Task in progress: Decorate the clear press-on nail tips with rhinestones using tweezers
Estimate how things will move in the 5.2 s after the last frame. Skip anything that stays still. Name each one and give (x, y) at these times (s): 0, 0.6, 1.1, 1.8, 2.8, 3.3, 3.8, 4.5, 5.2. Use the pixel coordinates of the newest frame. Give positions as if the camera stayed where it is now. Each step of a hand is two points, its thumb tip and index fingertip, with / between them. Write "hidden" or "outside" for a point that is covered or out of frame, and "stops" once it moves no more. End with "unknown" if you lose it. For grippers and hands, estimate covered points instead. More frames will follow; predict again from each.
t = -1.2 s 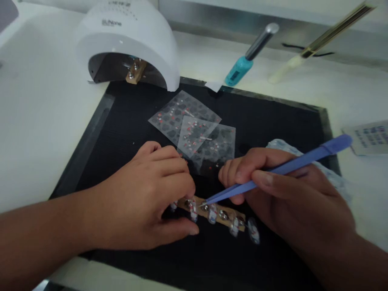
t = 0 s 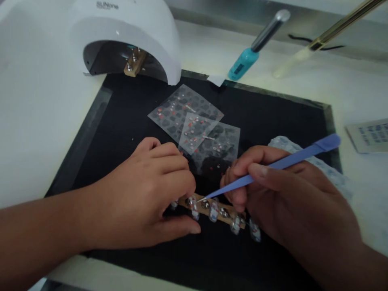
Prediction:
purple tweezers: (272, 168) (265, 171) (301, 207) (299, 255) (239, 227) (241, 228) (243, 227) (234, 225) (232, 225)
right hand: (270, 164)/(272, 177) (269, 165)/(268, 173) (307, 182)/(296, 195) (303, 247)/(276, 243) (280, 243)/(289, 263) (286, 245)/(289, 253) (289, 244)/(288, 246) (284, 234)/(282, 247) (284, 239)/(278, 245)

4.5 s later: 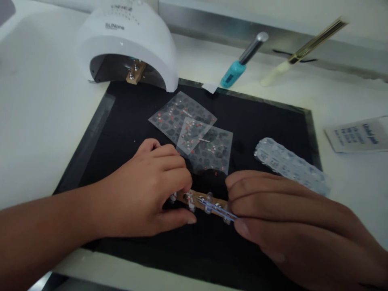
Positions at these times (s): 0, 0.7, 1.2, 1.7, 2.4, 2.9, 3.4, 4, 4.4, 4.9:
purple tweezers: (230, 217) (228, 216) (234, 215) (256, 178) (282, 134) (257, 134) (261, 127) (266, 138) (296, 154) hidden
clear nail sticker sheet: (182, 122) (182, 122) (182, 122) (182, 122) (179, 118) (175, 123) (174, 126) (174, 127) (177, 136) hidden
left hand: (227, 208)/(215, 198) (226, 206)/(215, 197) (225, 207)/(217, 199) (220, 207)/(220, 198) (204, 148)/(213, 115) (208, 147)/(212, 123) (212, 155)/(210, 128) (197, 141)/(218, 137) (193, 141)/(227, 113) unknown
right hand: (272, 222)/(271, 233) (272, 225)/(267, 231) (293, 230)/(275, 231) unknown

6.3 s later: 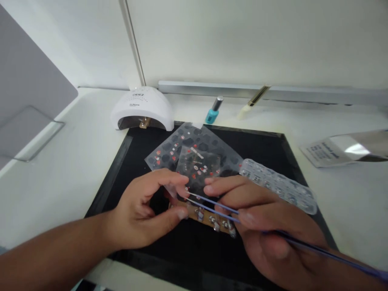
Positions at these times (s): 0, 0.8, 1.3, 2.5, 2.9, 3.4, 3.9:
purple tweezers: (282, 236) (280, 229) (283, 228) (269, 215) (271, 214) stops
clear nail sticker sheet: (194, 162) (194, 166) (195, 171) (201, 170) (198, 170) stops
left hand: (218, 212)/(227, 183) (219, 209)/(232, 190) (212, 206)/(215, 173) (216, 193)/(226, 182) (215, 192)/(224, 185) (214, 192)/(224, 188) (214, 193)/(223, 189)
right hand: (302, 249)/(273, 226) (312, 241)/(281, 224) (314, 238)/(280, 223) (291, 215)/(267, 211) (288, 221)/(264, 213) (285, 218)/(261, 208) (287, 220)/(262, 203)

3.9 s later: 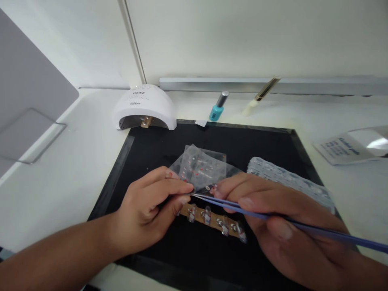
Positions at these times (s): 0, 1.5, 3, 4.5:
purple tweezers: (288, 222) (276, 180) (265, 184) (275, 184)
clear nail sticker sheet: (201, 171) (186, 159) (175, 157) (175, 157)
left hand: (219, 195)/(229, 191) (211, 174)/(211, 162) (193, 160)/(185, 142) (253, 235)/(253, 226)
right hand: (303, 227)/(275, 209) (293, 175)/(279, 176) (305, 192)/(296, 193) (277, 188)/(279, 194)

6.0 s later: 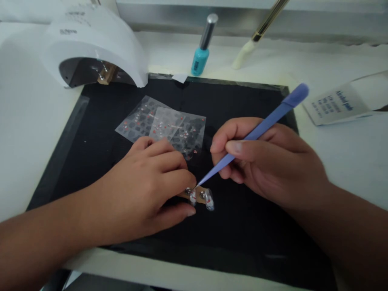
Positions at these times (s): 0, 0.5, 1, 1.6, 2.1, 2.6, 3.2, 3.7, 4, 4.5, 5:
purple tweezers: (253, 137) (256, 137) (255, 139) (269, 142) (285, 163) (287, 160) (291, 134) (261, 147) (262, 140) (220, 147) (228, 147)
left hand: (225, 199)/(223, 194) (226, 200)/(223, 195) (226, 200)/(223, 194) (226, 199)/(223, 194) (227, 200)/(224, 191) (226, 201)/(223, 192) (223, 205)/(221, 200) (185, 193)/(196, 170) (189, 190)/(193, 173) (192, 188)/(192, 178) (193, 191)/(188, 182)
right hand: (248, 149)/(251, 155) (249, 148)/(252, 155) (249, 149)/(249, 158) (258, 149)/(258, 157) (271, 162)/(264, 176) (282, 158)/(270, 170) (319, 129)/(305, 141) (302, 148)/(276, 154) (293, 139)/(273, 152) (233, 142)/(230, 153) (231, 142)/(230, 157)

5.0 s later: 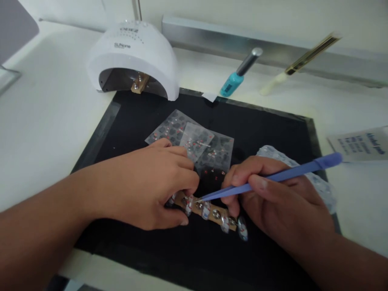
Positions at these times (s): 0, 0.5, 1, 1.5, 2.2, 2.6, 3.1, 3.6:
purple tweezers: (270, 179) (267, 179) (259, 176) (254, 171) stops
right hand: (279, 177)/(270, 189) (276, 173)/(269, 185) (269, 171)/(265, 183) (265, 171)/(269, 184) (261, 170)/(266, 184) stops

